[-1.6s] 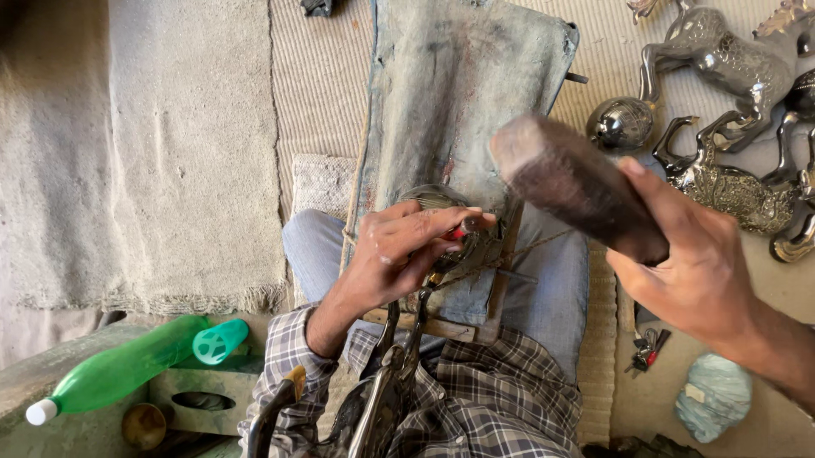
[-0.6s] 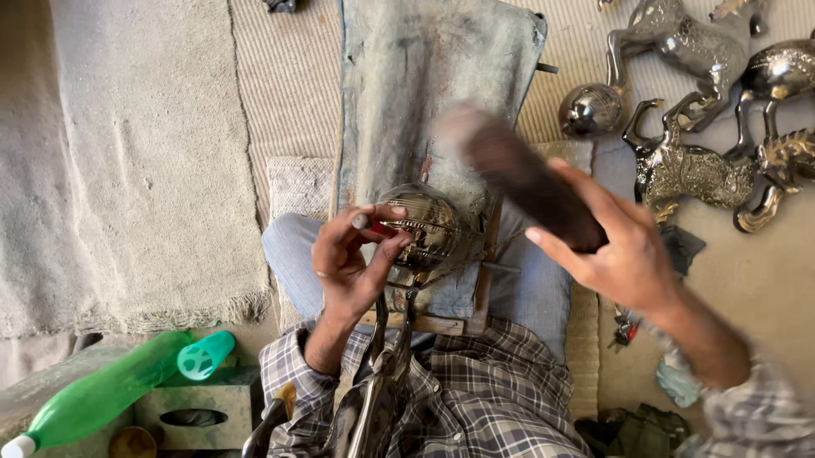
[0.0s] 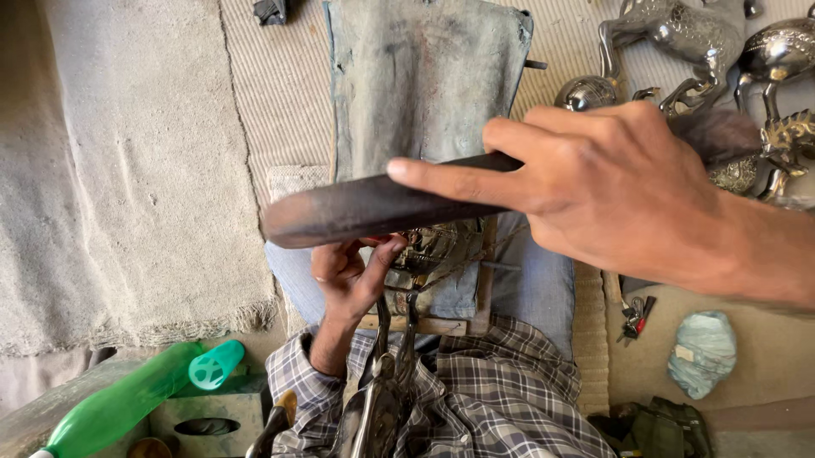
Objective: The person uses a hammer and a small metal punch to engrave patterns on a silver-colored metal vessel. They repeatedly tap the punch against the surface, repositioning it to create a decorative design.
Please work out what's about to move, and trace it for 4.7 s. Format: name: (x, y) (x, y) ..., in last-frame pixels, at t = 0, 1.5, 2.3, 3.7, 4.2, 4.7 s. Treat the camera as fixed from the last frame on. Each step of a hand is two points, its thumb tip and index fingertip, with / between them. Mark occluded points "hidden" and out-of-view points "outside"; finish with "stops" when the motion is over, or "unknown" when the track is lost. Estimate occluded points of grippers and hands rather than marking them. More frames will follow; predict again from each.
dark wooden mallet stick: (478, 182) (446, 170) (472, 175) (659, 236) (608, 221) (559, 230)
red metal punch: (379, 239) (369, 223) (370, 229) (485, 221) stops
left hand: (393, 242)/(366, 217) (383, 234)/(363, 204) (378, 232)/(372, 211) (472, 238)/(497, 204) (471, 235)/(501, 199) (470, 234)/(500, 198)
right hand: (521, 164)/(393, 176) (505, 161)/(405, 139) (530, 158)/(422, 165) (591, 281)/(662, 244) (575, 285)/(611, 225) (575, 275)/(603, 216)

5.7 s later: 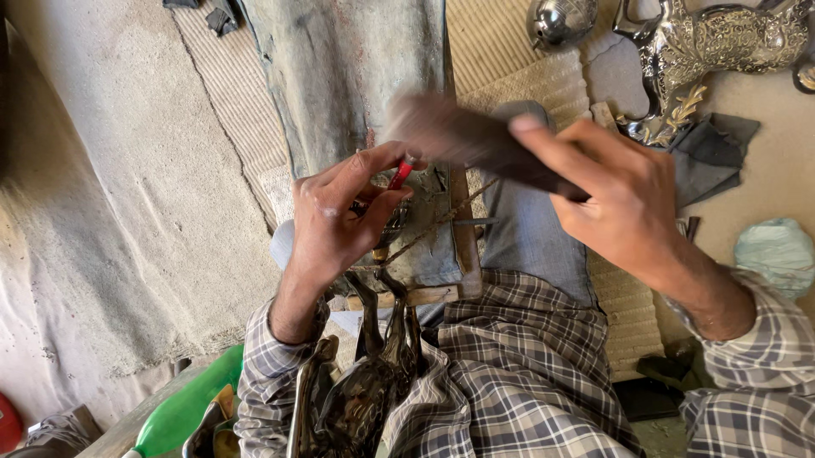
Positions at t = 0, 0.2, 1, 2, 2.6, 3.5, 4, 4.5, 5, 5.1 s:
dark wooden mallet stick: (497, 150) (494, 140) (488, 144) (489, 106) (483, 88) (569, 166) (499, 78) outside (388, 108) (361, 57)
red metal punch: (400, 177) (401, 174) (402, 172) (389, 168) (376, 161) (321, 160) (331, 172) (334, 166) (337, 166) (339, 160)
left hand: (404, 189)/(404, 146) (405, 189)/(408, 146) (403, 186)/(402, 142) (394, 187)/(391, 137) (387, 187)/(378, 130) (343, 181)/(312, 129) (352, 191)/(324, 140) (353, 187)/(327, 138) (356, 186)/(332, 134) (357, 184)/(334, 130)
right hand: (544, 174)/(550, 113) (537, 178)/(543, 100) (545, 174)/(529, 100) (541, 163)/(514, 85) (536, 150)/(499, 73) (520, 193)/(542, 168) (508, 154)/(527, 71) (442, 117)/outside (449, 104)/(368, 47) (453, 105)/(368, 35)

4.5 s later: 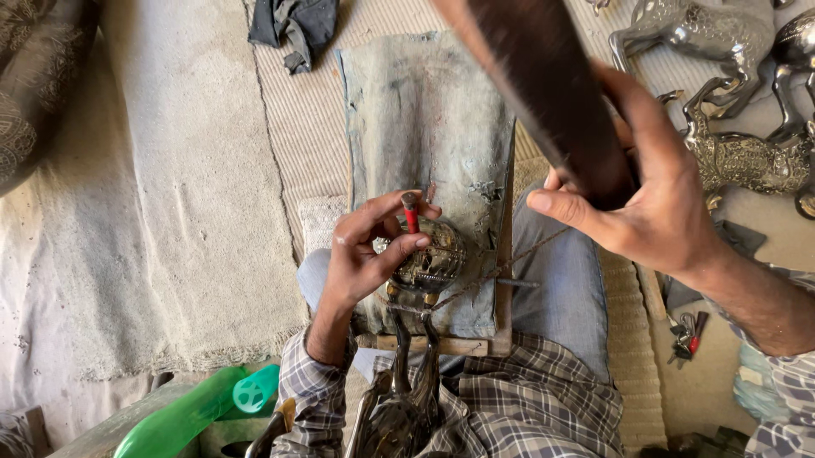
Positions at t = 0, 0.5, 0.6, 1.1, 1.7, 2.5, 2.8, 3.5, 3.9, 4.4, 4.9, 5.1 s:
dark wooden mallet stick: (554, 89) (481, 182) (468, 138) (499, 103) (501, 96) (489, 163) (486, 160) (464, 98) (474, 88) (481, 160) (512, 162) (508, 150)
red metal punch: (413, 220) (416, 220) (417, 215) (419, 214) (420, 214) (420, 214) (410, 206) (402, 212) (405, 214) (410, 214) (412, 218) (398, 211)
left hand: (423, 241)/(415, 195) (427, 240)/(421, 193) (427, 238)/(421, 189) (428, 235)/(425, 189) (428, 231)/(426, 188) (427, 232)/(421, 185) (419, 229)/(412, 183) (415, 232)/(404, 187) (417, 232)/(410, 189) (424, 232)/(419, 191) (418, 232)/(411, 193) (409, 231)/(393, 184)
right hand: (539, 202)/(584, 79) (529, 187)/(486, 135) (533, 189)/(489, 127) (541, 196)/(520, 89) (554, 192)/(491, 119) (576, 181)/(491, 135) (556, 190)/(503, 123) (534, 175)/(474, 79) (541, 170)/(474, 87) (546, 166)/(463, 105) (565, 169)/(476, 125) (572, 157)/(478, 117)

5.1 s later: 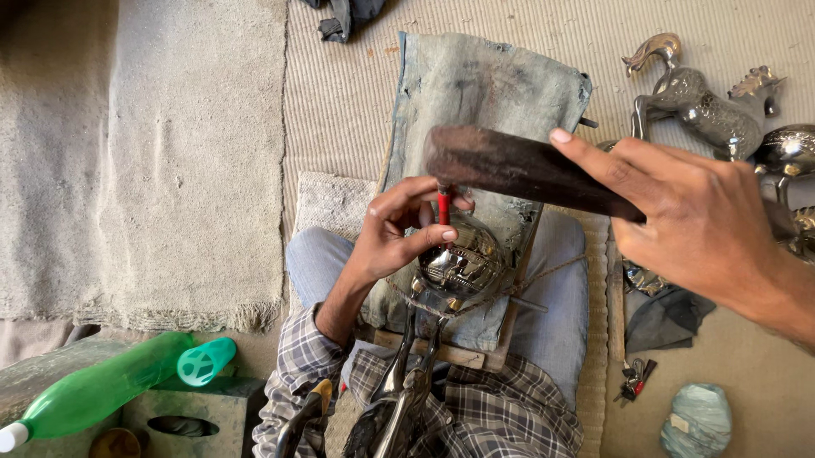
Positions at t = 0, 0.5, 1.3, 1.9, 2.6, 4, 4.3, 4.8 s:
dark wooden mallet stick: (573, 181) (600, 96) (547, 180) (549, 182) (624, 236) (588, 296) (601, 299) (595, 299)
red metal punch: (444, 211) (445, 216) (446, 217) (443, 222) (455, 199) (527, 228) (521, 217) (518, 234)
left hand: (450, 233)/(448, 183) (454, 238)/(456, 193) (457, 237)/(461, 206) (451, 240)/(460, 207) (461, 217)/(460, 172) (515, 252)/(546, 206) (516, 243)/(541, 193) (508, 256)/(546, 214)
right hand: (624, 201)/(562, 143) (595, 193)/(611, 69) (594, 200)/(548, 125) (584, 202)/(538, 143) (576, 267)/(607, 240) (551, 329)/(582, 302) (557, 327)/(586, 307) (557, 326)/(585, 300)

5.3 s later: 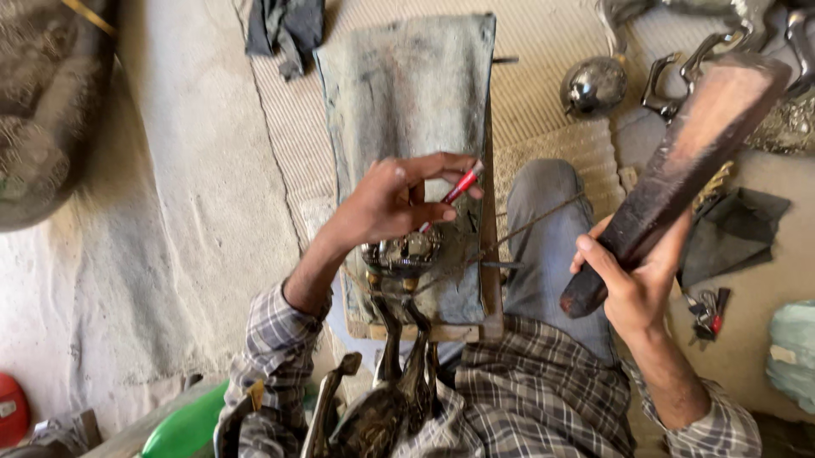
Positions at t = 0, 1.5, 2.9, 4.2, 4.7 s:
dark wooden mallet stick: (669, 184) (591, 174) (658, 151) (555, 157) (562, 111)
red metal punch: (456, 192) (445, 198) (431, 196) (417, 192) (418, 188)
left hand: (454, 211)/(476, 160) (446, 218)/(474, 169) (431, 217)/(458, 165) (417, 211)/(437, 158) (419, 206)/(438, 154)
right hand: (583, 237)/(654, 176) (562, 247)/(604, 176) (567, 229)/(635, 153) (565, 211)/(583, 124) (555, 200)/(558, 99)

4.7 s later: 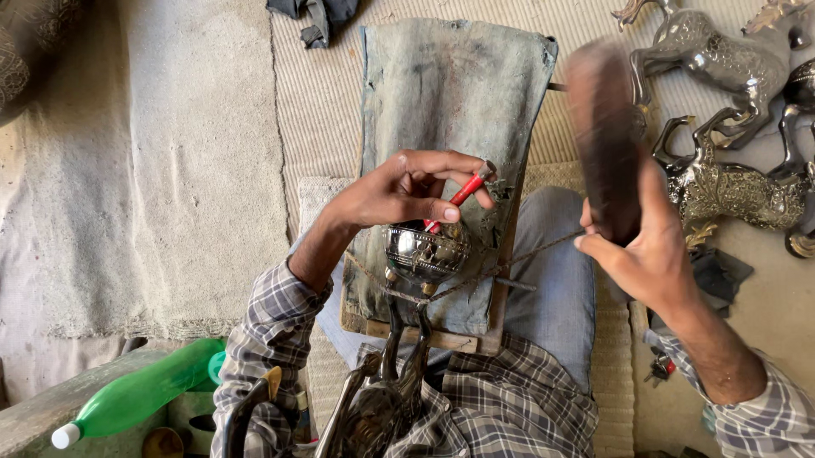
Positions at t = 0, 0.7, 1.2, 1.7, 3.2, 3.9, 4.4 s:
dark wooden mallet stick: (610, 153) (565, 170) (682, 111) (536, 157) (576, 53) (589, 164) (593, 287)
red metal punch: (460, 196) (444, 184) (447, 184) (446, 186) (423, 179) (372, 138) (338, 136)
left hand: (456, 214)/(487, 167) (442, 204)/(465, 151) (444, 208)/(466, 154) (444, 206)/(465, 155) (420, 197)/(440, 154) (383, 155)/(373, 109) (356, 156)/(331, 95)
right hand: (579, 233)/(612, 141) (594, 221)/(601, 143) (596, 195)/(668, 96) (590, 200)/(577, 109) (567, 162)/(549, 44) (582, 214)/(626, 139) (597, 288)/(616, 248)

